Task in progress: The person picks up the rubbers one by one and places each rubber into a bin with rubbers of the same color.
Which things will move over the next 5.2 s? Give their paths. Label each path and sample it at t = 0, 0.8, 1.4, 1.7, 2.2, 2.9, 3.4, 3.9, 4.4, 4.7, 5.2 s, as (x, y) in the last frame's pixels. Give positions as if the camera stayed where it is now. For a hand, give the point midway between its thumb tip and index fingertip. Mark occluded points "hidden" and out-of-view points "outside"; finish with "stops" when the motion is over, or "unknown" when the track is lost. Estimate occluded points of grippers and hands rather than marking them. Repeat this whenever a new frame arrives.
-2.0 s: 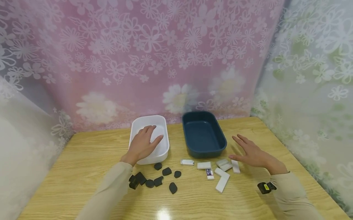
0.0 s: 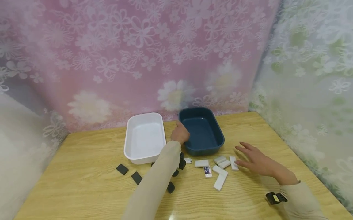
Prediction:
white rectangular eraser: (234, 163) (233, 163) (234, 162) (233, 161) (233, 160) (223, 131) (204, 131) (198, 136) (198, 136) (198, 138) (199, 139)
right hand: (239, 154) (234, 160) (235, 160) (236, 160) (237, 163) (226, 133) (209, 133) (202, 137) (203, 138) (203, 140) (207, 132)

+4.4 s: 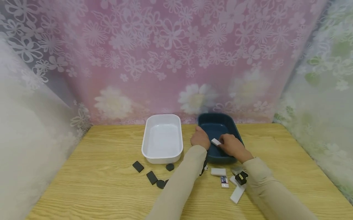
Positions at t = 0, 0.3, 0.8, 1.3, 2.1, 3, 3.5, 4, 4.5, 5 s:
white rectangular eraser: (237, 170) (237, 170) (237, 170) (237, 170) (237, 170) (239, 170) (242, 169) (237, 153) (226, 136) (220, 138)
right hand: (222, 145) (222, 148) (228, 140) (243, 145) (243, 167) (242, 169) (246, 168) (241, 155) (231, 138) (223, 139)

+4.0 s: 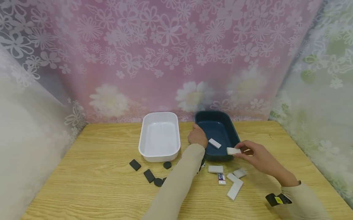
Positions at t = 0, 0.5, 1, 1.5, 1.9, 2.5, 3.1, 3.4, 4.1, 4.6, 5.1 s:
white rectangular eraser: (234, 151) (224, 134) (218, 135) stops
white rectangular eraser: (239, 173) (239, 173) (239, 173) (239, 173) (239, 173) (239, 173) (241, 173) (240, 172) (237, 157) (222, 141) (212, 146)
right hand: (238, 152) (228, 136) (220, 137) (220, 140) (220, 137) (238, 152) (242, 174) (241, 173) (239, 158) (225, 143) (217, 146)

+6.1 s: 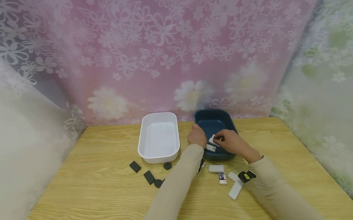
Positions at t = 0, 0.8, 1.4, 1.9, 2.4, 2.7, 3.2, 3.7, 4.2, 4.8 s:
white rectangular eraser: (236, 190) (236, 190) (235, 190) (233, 189) (232, 172) (232, 152) (228, 141) (224, 147) stops
right hand: (217, 141) (239, 173) (238, 188) (237, 188) (238, 172) (239, 154) (233, 142) (229, 146) (226, 146) (231, 148)

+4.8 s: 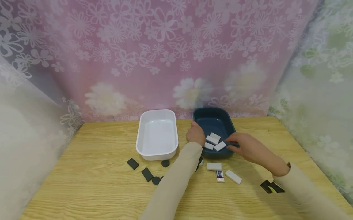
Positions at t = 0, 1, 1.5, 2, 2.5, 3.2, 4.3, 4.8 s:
white rectangular eraser: (233, 177) (233, 176) (233, 176) (228, 145) (222, 130) (220, 131) (222, 135) (222, 135)
right hand: (229, 146) (236, 179) (237, 177) (233, 148) (227, 131) (226, 132) (225, 123) (232, 119)

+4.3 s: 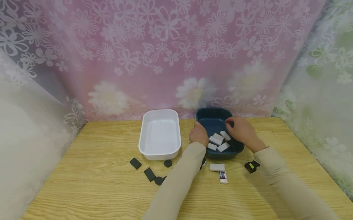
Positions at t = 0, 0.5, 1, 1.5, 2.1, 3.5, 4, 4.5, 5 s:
white rectangular eraser: (217, 167) (217, 167) (217, 167) (217, 167) (217, 167) (223, 166) (222, 166) (222, 138) (215, 129)
left hand: (205, 131) (204, 131) (204, 130) (203, 130) (204, 127) (223, 168) (221, 168) (225, 145) (221, 130)
right hand: (229, 124) (236, 120) (236, 121) stops

